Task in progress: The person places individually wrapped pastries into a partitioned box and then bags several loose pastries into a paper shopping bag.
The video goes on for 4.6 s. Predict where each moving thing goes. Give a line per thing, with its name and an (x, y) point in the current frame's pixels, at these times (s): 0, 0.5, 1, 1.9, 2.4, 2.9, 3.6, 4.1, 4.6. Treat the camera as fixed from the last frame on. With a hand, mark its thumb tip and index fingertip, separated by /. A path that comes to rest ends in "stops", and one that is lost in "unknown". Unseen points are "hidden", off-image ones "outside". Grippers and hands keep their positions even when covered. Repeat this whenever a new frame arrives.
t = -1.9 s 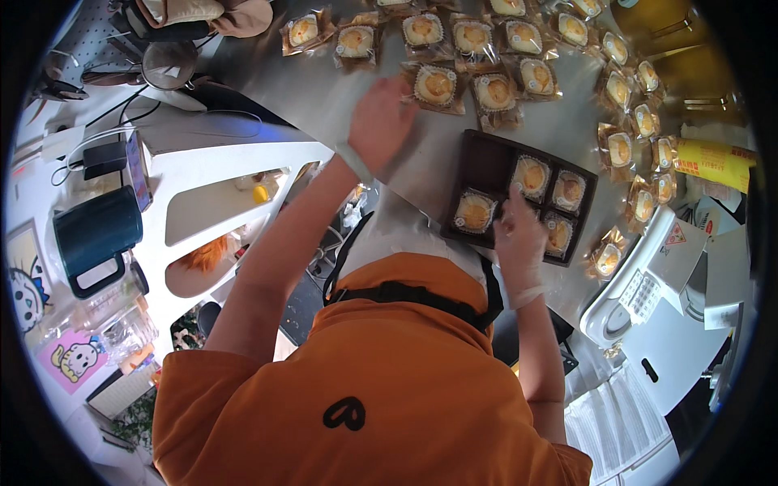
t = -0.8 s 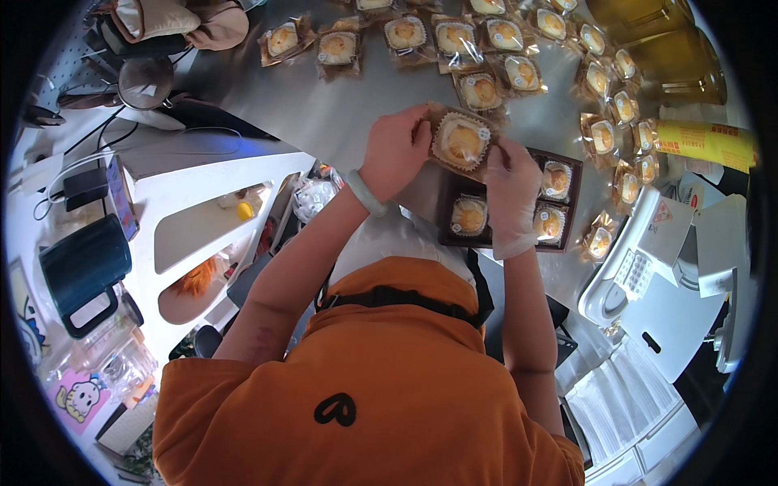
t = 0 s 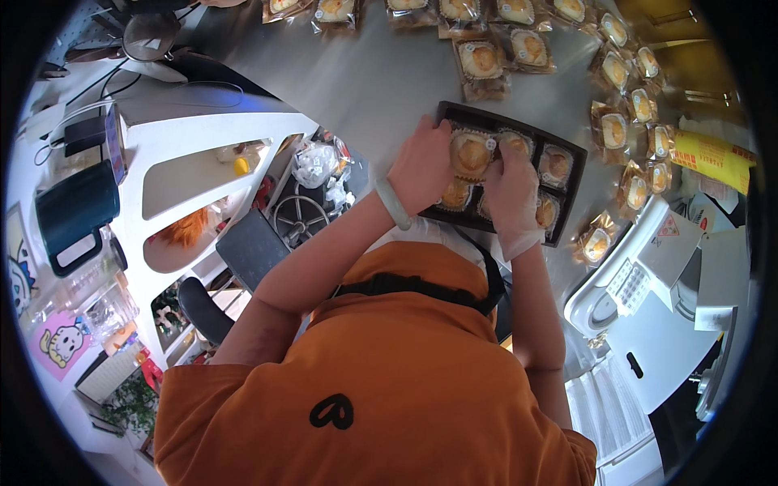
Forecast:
brown partitioned box: (503, 174) (503, 174) (504, 170) (499, 163) (493, 159) (494, 160) (481, 163) (472, 164) (469, 170)
wrapped pastry: (470, 152) (471, 140) (473, 133) (468, 123) (453, 121) (450, 119) (447, 117) (443, 121) (437, 129)
left hand: (441, 153)/(443, 135) (441, 153)/(445, 125) (439, 150)/(450, 113) (440, 141)/(454, 110) (452, 140)/(435, 80) (447, 140)/(432, 80) (427, 140)/(421, 112) (477, 114)/(481, 104) (459, 112)/(467, 94)
right hand: (497, 161)/(498, 145) (497, 146)/(494, 132) (484, 163)/(495, 128) (475, 155)/(488, 123) (471, 144)/(478, 122) (470, 143)/(482, 109) (534, 193)/(542, 184) (513, 135)/(512, 123) (526, 153)/(538, 133)

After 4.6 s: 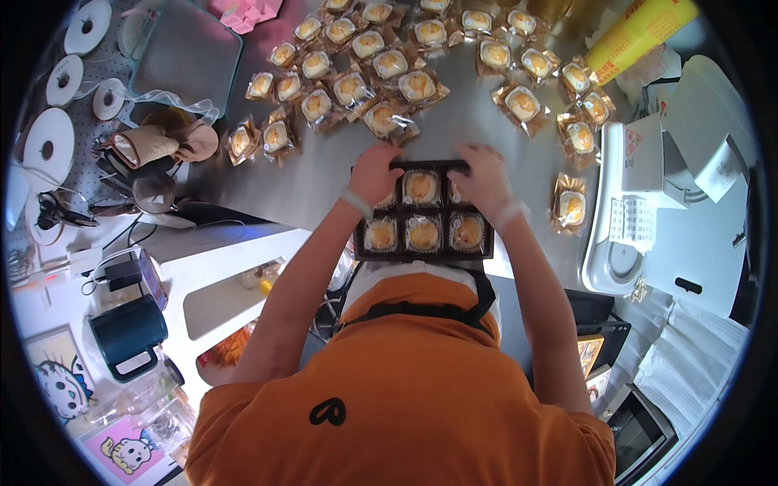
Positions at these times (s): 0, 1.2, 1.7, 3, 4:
brown partitioned box: (422, 210) (498, 389) (562, 401) (607, 356) (607, 356)
wrapped pastry: (384, 192) (521, 359) (583, 380) (618, 340) (618, 340)
left hand: (395, 171)/(394, 153) (506, 344)/(510, 335) (582, 371)/(580, 361) (611, 327)/(610, 313) (499, 334)/(480, 322)
right hand: (461, 172)/(462, 150) (492, 425)/(498, 413) (549, 428)/(552, 418) (591, 376)/(593, 379) (564, 390)/(563, 390)

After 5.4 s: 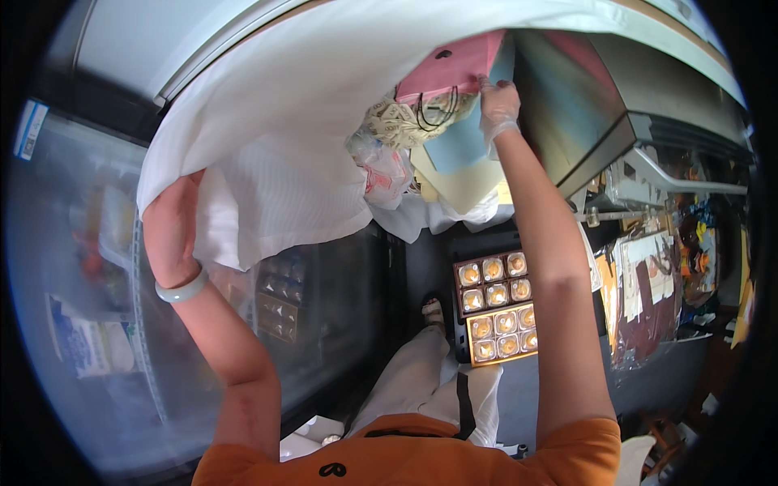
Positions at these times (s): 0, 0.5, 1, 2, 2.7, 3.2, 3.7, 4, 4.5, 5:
white curtain: (286, 131) (308, 111) (410, 161) outside stops
pink paper shopping bag: (449, 67) (468, 86) (505, 335) outside outside outside outside outside outside outside
left hand: (181, 167)/(181, 132) (207, 189)/(204, 162) (406, 351)/(388, 295) outside outside outside outside outside outside outside
right hand: (483, 77)/(495, 85) (487, 67)/(489, 68) (587, 327)/(584, 330) outside outside outside outside outside outside (324, 482)/(300, 468)

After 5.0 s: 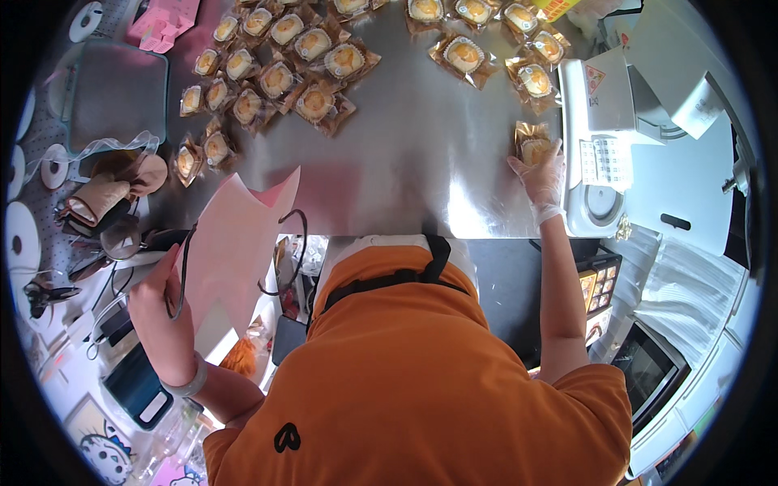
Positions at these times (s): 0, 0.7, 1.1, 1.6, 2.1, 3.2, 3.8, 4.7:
pink paper shopping bag: (237, 255) (253, 254) (262, 250) (278, 238) (304, 236) (329, 242) (344, 231) (336, 235)
wrapped pastry: (534, 148) (348, 230) (293, 251) (292, 239) (291, 227) hidden hidden hidden
wrapped pastry: (547, 46) (547, 46) (547, 46) (547, 46) (547, 46) (547, 46) (546, 43) (527, 101)
left hand: (167, 271)/(173, 245) (179, 254)/(194, 228) (196, 247)/(197, 243) (224, 220)/(232, 209) (228, 216)/(235, 216) (279, 230)/(279, 220) (246, 224)/(254, 227) (247, 224)/(263, 219)
right hand: (513, 161)/(558, 139) (361, 268)/(322, 206) (324, 275)/(297, 247) (277, 239)/(274, 224) (518, 85)/(550, 68) (292, 247)/(280, 231) (533, 58)/(555, 31) (526, 121)/(528, 85)

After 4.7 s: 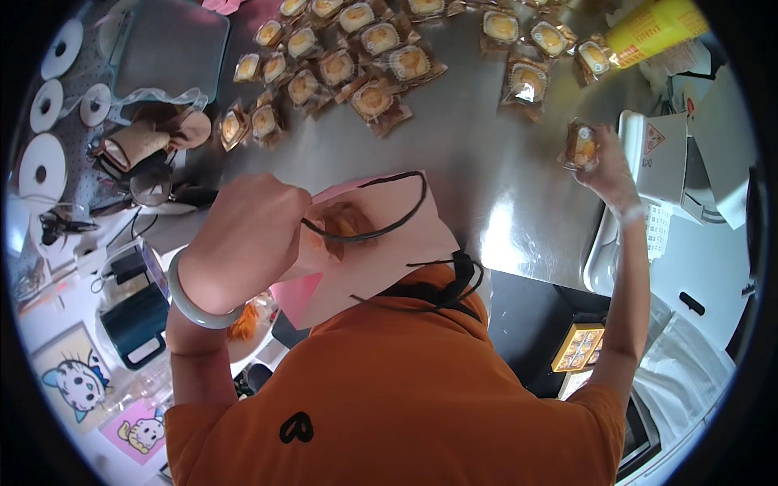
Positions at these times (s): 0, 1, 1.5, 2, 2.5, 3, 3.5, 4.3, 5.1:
pink paper shopping bag: (362, 245) (367, 243) (372, 241) (372, 245) (361, 253) (348, 292) (342, 283) (342, 273) (360, 263)
wrapped pastry: (582, 147) (502, 171) stops
wrapped pastry: (593, 57) (593, 57) (580, 77) (568, 124) (545, 184) (346, 270) hidden hidden hidden
left hand: (277, 216)/(294, 213) (278, 238)/(288, 235) (281, 235)/(290, 238) (282, 232)/(294, 233) (287, 231)/(298, 230) (303, 244)/(305, 240) (295, 252)/(296, 251) (285, 263)/(296, 254) (290, 244)/(290, 246)
right hand: (577, 168)/(587, 130) (562, 94)/(590, 65) (589, 97)/(585, 58) (571, 147)/(586, 104) (539, 229)/(542, 144) (357, 285)/(345, 246) (340, 269)/(331, 256) (329, 256)/(327, 251) (351, 258)/(346, 239)

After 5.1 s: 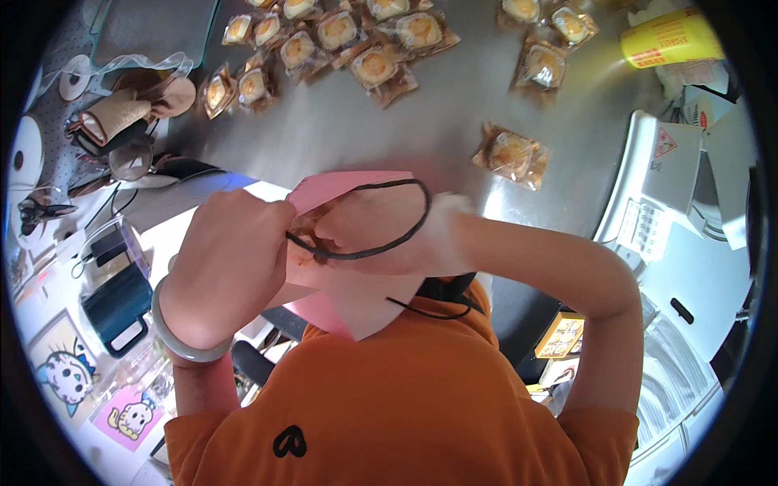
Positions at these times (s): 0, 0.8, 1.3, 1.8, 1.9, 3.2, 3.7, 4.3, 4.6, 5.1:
pink paper shopping bag: (359, 253) (366, 234) (368, 232) (355, 277) (362, 272) (363, 187) (352, 180) (331, 195) (329, 196) (332, 205)
wrapped pastry: (569, 24) (573, 42) (602, 150) hidden hidden hidden hidden hidden hidden hidden
wrapped pastry: outside outside outside outside outside outside outside (538, 21) stops
left hand: (277, 230)/(277, 232) (269, 242)/(261, 242) (265, 241)/(257, 226) (293, 231)/(295, 218) (303, 224)/(308, 212) (248, 194)/(259, 185) (241, 214)/(252, 176) (247, 211)/(252, 177) (247, 225)/(252, 190) (239, 184)/(250, 169)
right hand: (347, 245)/(340, 222) (590, 62)/(577, 24) (603, 213)/(583, 93) (357, 276)/(337, 223) (324, 247)/(313, 213) outside (556, 9)/outside outside outside outside

